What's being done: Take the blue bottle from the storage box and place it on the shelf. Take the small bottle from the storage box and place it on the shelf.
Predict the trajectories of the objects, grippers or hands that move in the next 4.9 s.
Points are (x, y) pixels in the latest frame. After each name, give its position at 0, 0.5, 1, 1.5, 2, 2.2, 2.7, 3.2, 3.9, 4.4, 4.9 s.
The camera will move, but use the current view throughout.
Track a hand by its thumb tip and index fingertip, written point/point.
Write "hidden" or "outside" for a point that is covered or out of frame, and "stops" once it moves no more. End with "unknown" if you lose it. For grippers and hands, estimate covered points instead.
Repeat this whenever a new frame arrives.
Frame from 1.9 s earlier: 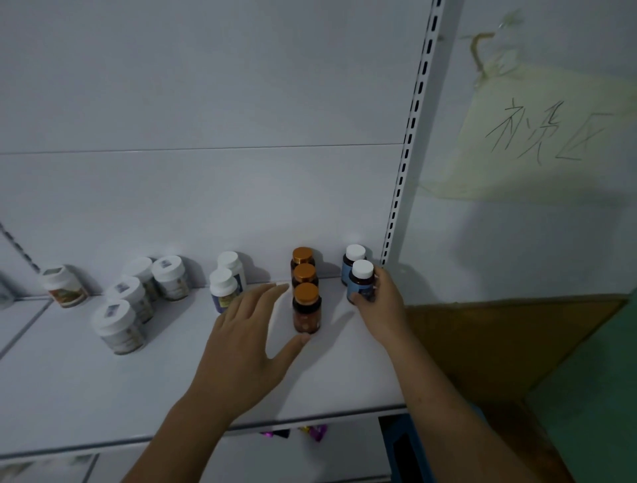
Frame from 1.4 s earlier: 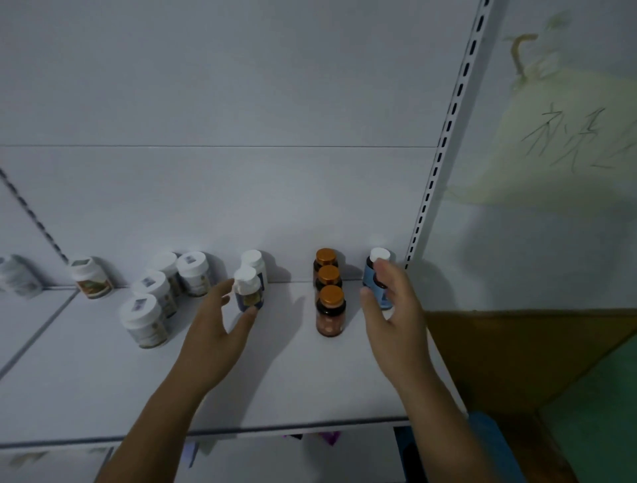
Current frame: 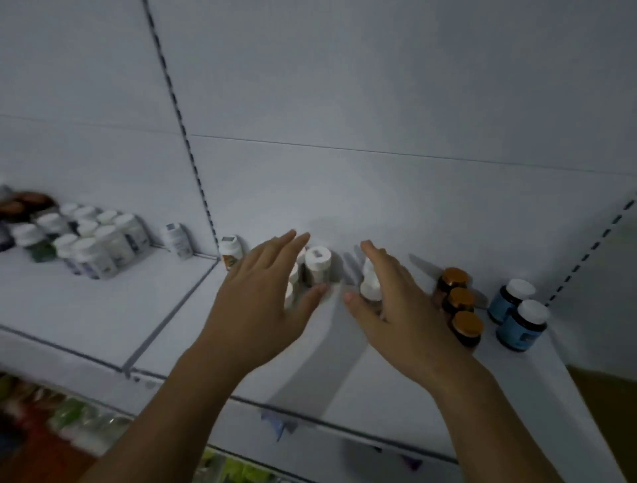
left hand: (323, 284)/(306, 233) (11, 443)/outside outside outside outside outside outside outside outside outside outside
right hand: (344, 290)/(361, 238) (42, 423)/(53, 328) outside outside outside outside outside outside outside outside outside

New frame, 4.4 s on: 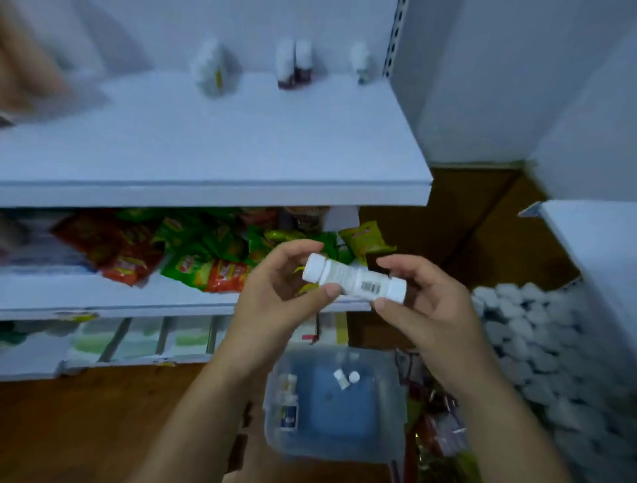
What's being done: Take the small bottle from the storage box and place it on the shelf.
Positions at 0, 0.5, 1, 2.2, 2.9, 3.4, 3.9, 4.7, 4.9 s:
small white bottle with yellow-orange label: (327, 273) (342, 218) (369, 184) (128, 91) (205, 84) (213, 77) (225, 80) (229, 54) (224, 52)
small white bottle with yellow-orange label: (381, 287) (460, 224) (480, 183) (209, 99) (237, 82) (241, 82) (239, 73) (236, 44) (231, 43)
left hand: (342, 289)/(327, 253) (372, 212)/(345, 128) (360, 216)/(376, 73) (158, 100)/(148, 53) (213, 88)/(213, 83) (217, 95)/(218, 84) (207, 100)/(220, 86) (197, 90)/(202, 82) (195, 90)/(203, 82)
right hand: (372, 307)/(375, 271) (508, 230)/(475, 135) (515, 156)/(487, 62) (197, 90)/(199, 47) (231, 71)/(239, 72) (217, 81)/(239, 67) (218, 85)/(233, 62) (228, 64)/(234, 48) (229, 62)/(226, 48)

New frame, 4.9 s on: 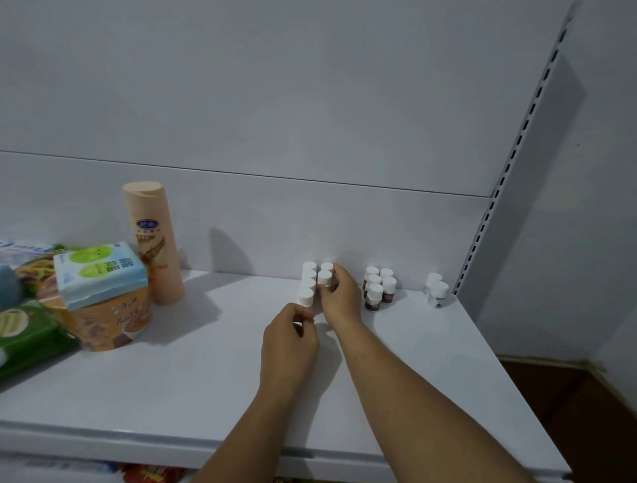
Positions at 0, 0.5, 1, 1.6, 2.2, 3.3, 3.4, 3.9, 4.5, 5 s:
left hand: (303, 322)/(313, 318) (302, 320)/(310, 314) (300, 319)/(304, 300) (302, 320)/(305, 302) (349, 362)/(330, 332) outside outside outside outside outside
right hand: (324, 285)/(324, 273) (330, 282)/(326, 268) (326, 285)/(323, 273) (325, 287)/(325, 288) (374, 398)/(386, 342) outside outside outside outside outside

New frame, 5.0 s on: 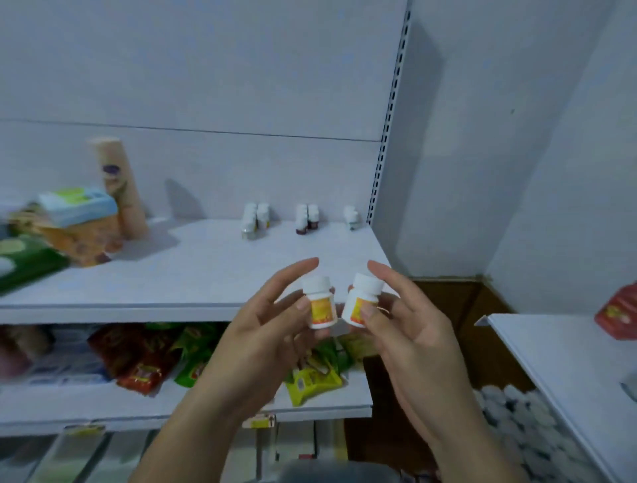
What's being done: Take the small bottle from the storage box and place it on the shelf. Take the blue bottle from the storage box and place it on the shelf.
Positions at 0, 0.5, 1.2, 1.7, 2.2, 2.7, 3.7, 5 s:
small white bottle with yellow-orange label: (320, 302) (263, 257) (264, 234) stops
small white bottle with yellow-orange label: (361, 301) (296, 260) (279, 231) (277, 227) (266, 219) stops
left hand: (311, 302)/(319, 266) (265, 260)/(262, 240) (262, 234)/(266, 230) (260, 235)/(263, 231) (257, 236)/(264, 227) (252, 236)/(255, 229) (252, 238)/(254, 227) (297, 410)/(292, 391)
right hand: (360, 308)/(369, 266) (289, 267)/(297, 237) (275, 230)/(277, 228) (271, 233)/(272, 233) (263, 226)/(261, 227) (259, 226)/(259, 229) (259, 230)/(257, 232) (334, 417)/(336, 382)

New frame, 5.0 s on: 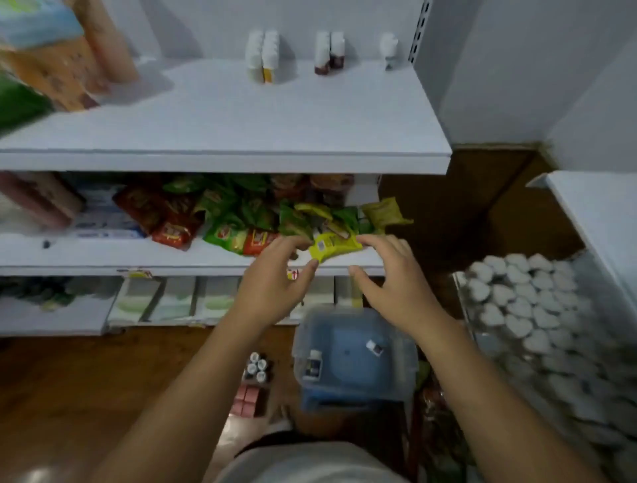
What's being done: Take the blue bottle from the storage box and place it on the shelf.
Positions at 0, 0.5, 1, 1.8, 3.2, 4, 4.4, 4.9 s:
small white-capped bottle with dark red label: (374, 348) (374, 348) (367, 352) (404, 210) (340, 56) stops
white bottle with dark blue and yellow label: (313, 365) (314, 374) (315, 378) (358, 195) (281, 52) (286, 53) stops
left hand: (315, 261)/(310, 245) (324, 367)/(331, 346) (309, 372)/(320, 361) (357, 228)/(344, 182) (300, 95)/(286, 63) (305, 97)/(288, 64) stops
right hand: (353, 267)/(357, 237) (369, 359)/(376, 344) (377, 359)/(372, 349) (395, 218)/(402, 194) (328, 72)/(342, 70) (334, 68)/(342, 73) (336, 68)/(350, 68) (333, 71)/(349, 60)

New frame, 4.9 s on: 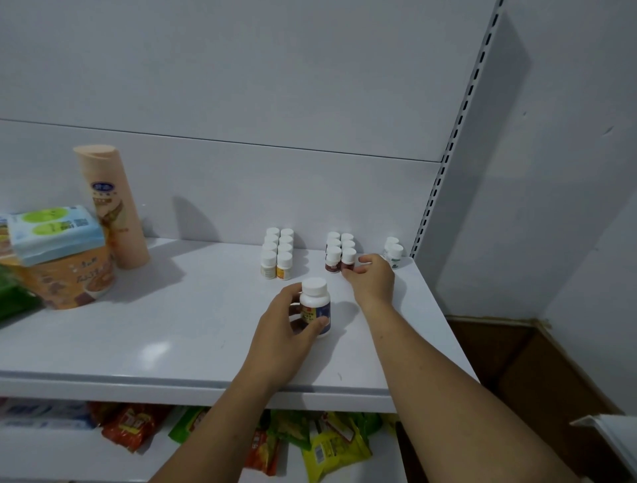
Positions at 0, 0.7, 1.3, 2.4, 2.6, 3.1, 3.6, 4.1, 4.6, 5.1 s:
small white-capped bottle with dark red label: (348, 259) (337, 267) hidden hidden hidden hidden hidden hidden hidden hidden
white bottle with dark blue and yellow label: (316, 307) (350, 328) hidden hidden hidden hidden hidden hidden hidden hidden
left hand: (324, 318)/(309, 284) (359, 346)/(350, 299) unknown
right hand: (343, 270)/(358, 262) (353, 337)/(371, 303) unknown

